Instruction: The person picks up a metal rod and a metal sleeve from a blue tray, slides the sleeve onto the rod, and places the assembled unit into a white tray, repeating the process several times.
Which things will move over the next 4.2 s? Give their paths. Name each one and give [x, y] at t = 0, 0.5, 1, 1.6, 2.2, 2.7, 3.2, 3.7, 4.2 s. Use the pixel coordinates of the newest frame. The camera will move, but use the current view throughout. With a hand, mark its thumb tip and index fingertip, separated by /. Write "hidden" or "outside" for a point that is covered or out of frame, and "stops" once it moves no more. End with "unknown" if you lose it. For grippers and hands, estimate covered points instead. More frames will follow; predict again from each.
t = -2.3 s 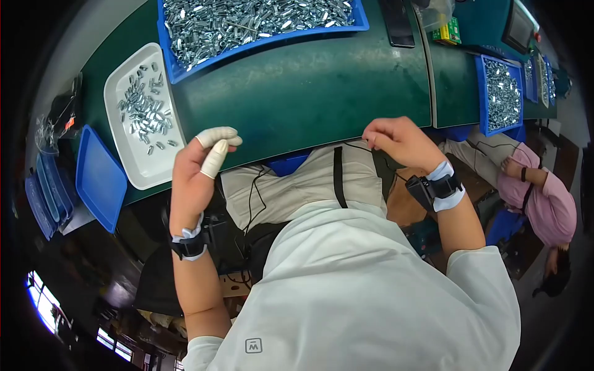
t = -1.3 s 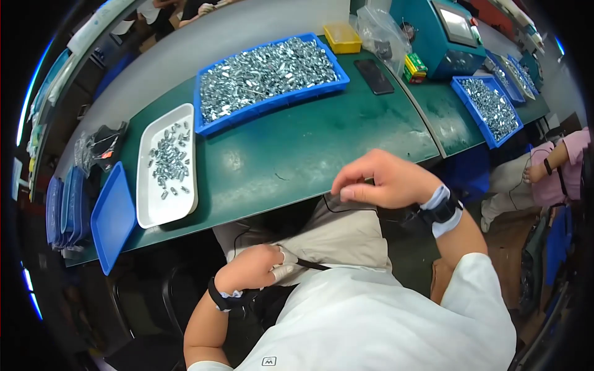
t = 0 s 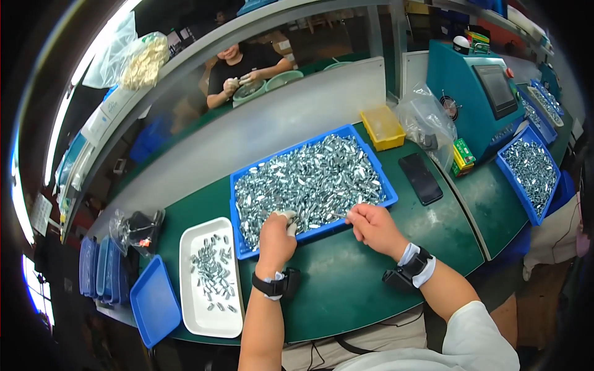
thin metal rod: [340, 215] [332, 229] [331, 240] [327, 246] [333, 245] [321, 245] [329, 245] [331, 243] [332, 236]
small metal sleeve: hidden [309, 231] [322, 241] hidden hidden hidden [315, 250] hidden hidden
left hand: [294, 227]/[294, 217] [299, 234]/[297, 227] [321, 240]/[321, 234] [317, 243]/[316, 251] [315, 247]/[317, 249] [314, 245]/[312, 242] [329, 251]/[325, 243] [324, 242]/[323, 245] [240, 262]/[236, 260]
right hand: [350, 216]/[349, 225] [344, 229]/[343, 232] [343, 240]/[343, 242] [331, 249]/[336, 251] [327, 239]/[337, 260] [325, 230]/[333, 252] [339, 232]/[344, 253] [338, 236]/[343, 254] [346, 226]/[348, 243]

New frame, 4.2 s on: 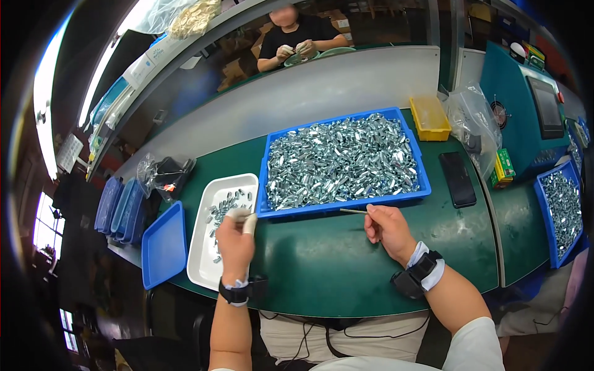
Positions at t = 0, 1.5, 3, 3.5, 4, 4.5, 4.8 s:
thin metal rod: [355, 211] [348, 225] [358, 206] [350, 207] [344, 200] [335, 215] hidden
left hand: [256, 218]/[253, 215] [335, 226]/[339, 223] [284, 216]/[282, 213] [311, 201]/[306, 188] [309, 181]/[309, 179] [331, 219]/[331, 217] [320, 214]/[318, 215]
right hand: [371, 206]/[370, 224] [358, 221]/[359, 235] [369, 206]/[369, 225] [366, 205]/[365, 223] [356, 198]/[354, 217] [344, 211]/[345, 224] [335, 212]/[335, 221]

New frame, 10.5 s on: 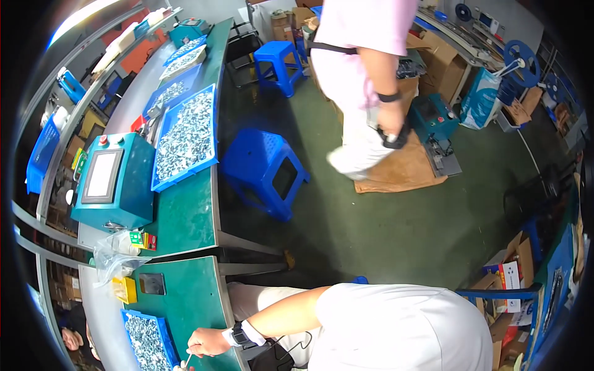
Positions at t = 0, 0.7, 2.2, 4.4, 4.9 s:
left hand: outside/[182, 366] [203, 366]/[194, 361] [197, 363]/[200, 367] outside outside

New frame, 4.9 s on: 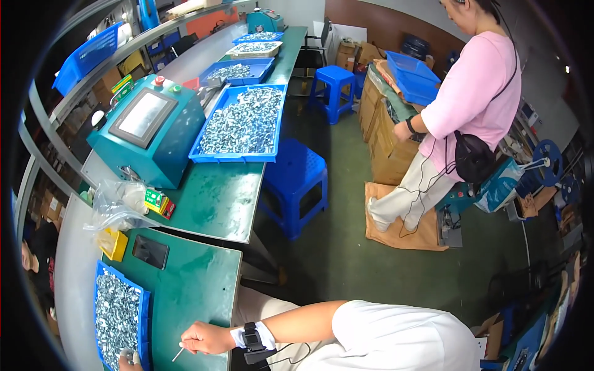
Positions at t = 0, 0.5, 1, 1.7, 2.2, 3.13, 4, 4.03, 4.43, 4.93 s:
thin metal rod: [178, 353] [176, 355] hidden hidden hidden [178, 358] [187, 365] [187, 365] [183, 369] outside
left hand: [136, 359]/[130, 360] [126, 358]/[122, 357] [136, 370]/outside outside/[175, 365] outside/[177, 369] outside outside/[184, 370] outside/[184, 370] [186, 370]/[188, 370] [185, 359]/[187, 359]
right hand: [182, 344]/[201, 352] [179, 345]/[198, 353] [181, 346]/[199, 354] [182, 356]/[193, 361] [187, 358]/[200, 356] [183, 350]/[198, 356] [190, 361]/[201, 358] [191, 361]/[201, 358] [193, 364]/[202, 360] [185, 353]/[200, 357]

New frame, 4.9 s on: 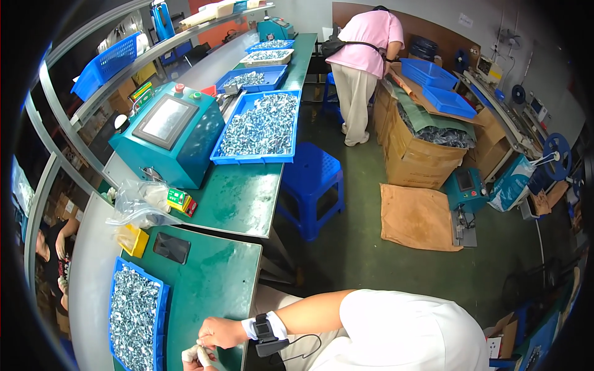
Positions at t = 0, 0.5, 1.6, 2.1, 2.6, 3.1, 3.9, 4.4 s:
thin metal rod: [191, 365] [185, 370] [156, 352] [155, 354] [156, 353] [161, 357] [163, 356] [158, 346]
left hand: [199, 350]/[201, 350] outside [145, 350]/[140, 347] [157, 365]/[152, 361] [152, 367]/[151, 361] [157, 362]/[162, 361] [161, 359]/[164, 357] outside
right hand: [199, 343]/[214, 348] [183, 363]/[199, 364] [155, 343]/[170, 350] [153, 345]/[170, 351] [156, 344]/[170, 348] [163, 352]/[173, 350] [162, 349]/[178, 355] [160, 338]/[172, 344]

